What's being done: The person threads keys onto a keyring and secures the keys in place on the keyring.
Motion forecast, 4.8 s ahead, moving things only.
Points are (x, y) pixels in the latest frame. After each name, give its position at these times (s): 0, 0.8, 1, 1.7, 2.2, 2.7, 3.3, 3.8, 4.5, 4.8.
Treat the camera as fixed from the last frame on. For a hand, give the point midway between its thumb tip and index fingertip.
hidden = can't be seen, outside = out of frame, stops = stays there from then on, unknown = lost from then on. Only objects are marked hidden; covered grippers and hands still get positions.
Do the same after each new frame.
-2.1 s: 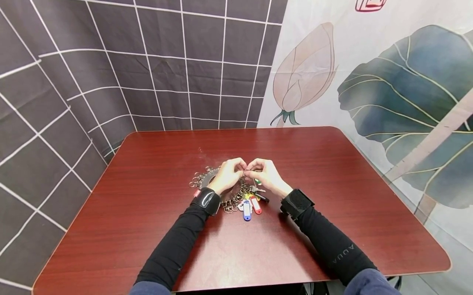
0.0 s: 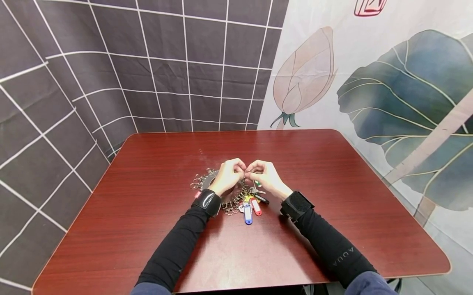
key with green tag: (256, 184) (257, 183) (257, 184) (257, 183) (257, 183) (260, 179) (260, 178) (258, 190) (262, 196) (262, 196)
right hand: (249, 174) (249, 175) (249, 175) (249, 174) (250, 174) (258, 170) (258, 169) (256, 182) (277, 173) (274, 174)

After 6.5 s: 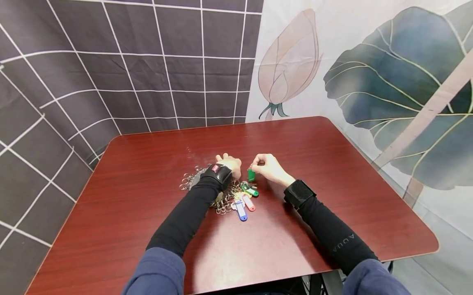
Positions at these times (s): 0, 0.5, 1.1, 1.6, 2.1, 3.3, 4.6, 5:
key with green tag: (251, 192) (251, 192) (246, 189) (236, 181) stops
key with green tag: (251, 175) (252, 174) (243, 176) (241, 171) (244, 169) (248, 170) (241, 162) (242, 162)
left hand: (239, 174) (238, 170) (236, 163) (234, 160) stops
right hand: (256, 169) (252, 165) (240, 169) (237, 162) stops

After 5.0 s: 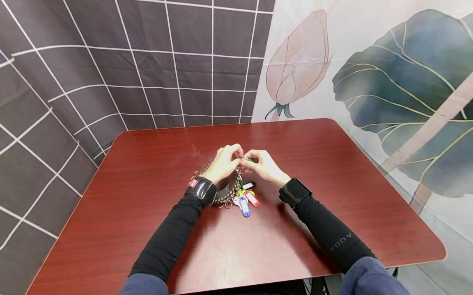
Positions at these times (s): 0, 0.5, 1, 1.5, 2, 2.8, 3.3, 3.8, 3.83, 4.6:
key with green tag: (249, 161) (250, 161) (250, 162) (252, 171) stops

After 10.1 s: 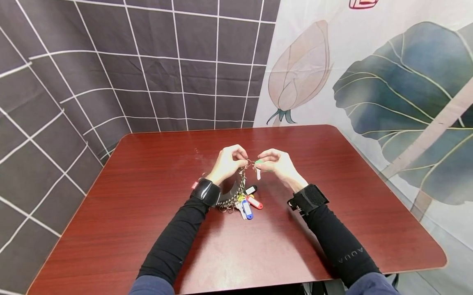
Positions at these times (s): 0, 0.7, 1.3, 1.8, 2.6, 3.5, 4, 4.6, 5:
large metal keyring disc with small rings and tagged keys: (226, 184) (227, 184) (228, 184) (228, 189) (233, 185) (229, 148) stops
key with green tag: (259, 166) (260, 167) (261, 169) (264, 183) (267, 189) (242, 175) (243, 174) (245, 179) (246, 181)
left hand: (250, 159) (250, 161) (251, 161) (251, 169) (227, 170) (237, 124) (243, 124) (245, 124) (240, 122)
right hand: (261, 162) (262, 159) (263, 162) (264, 177) (264, 181) (257, 146) (251, 160) (242, 161) (247, 169)

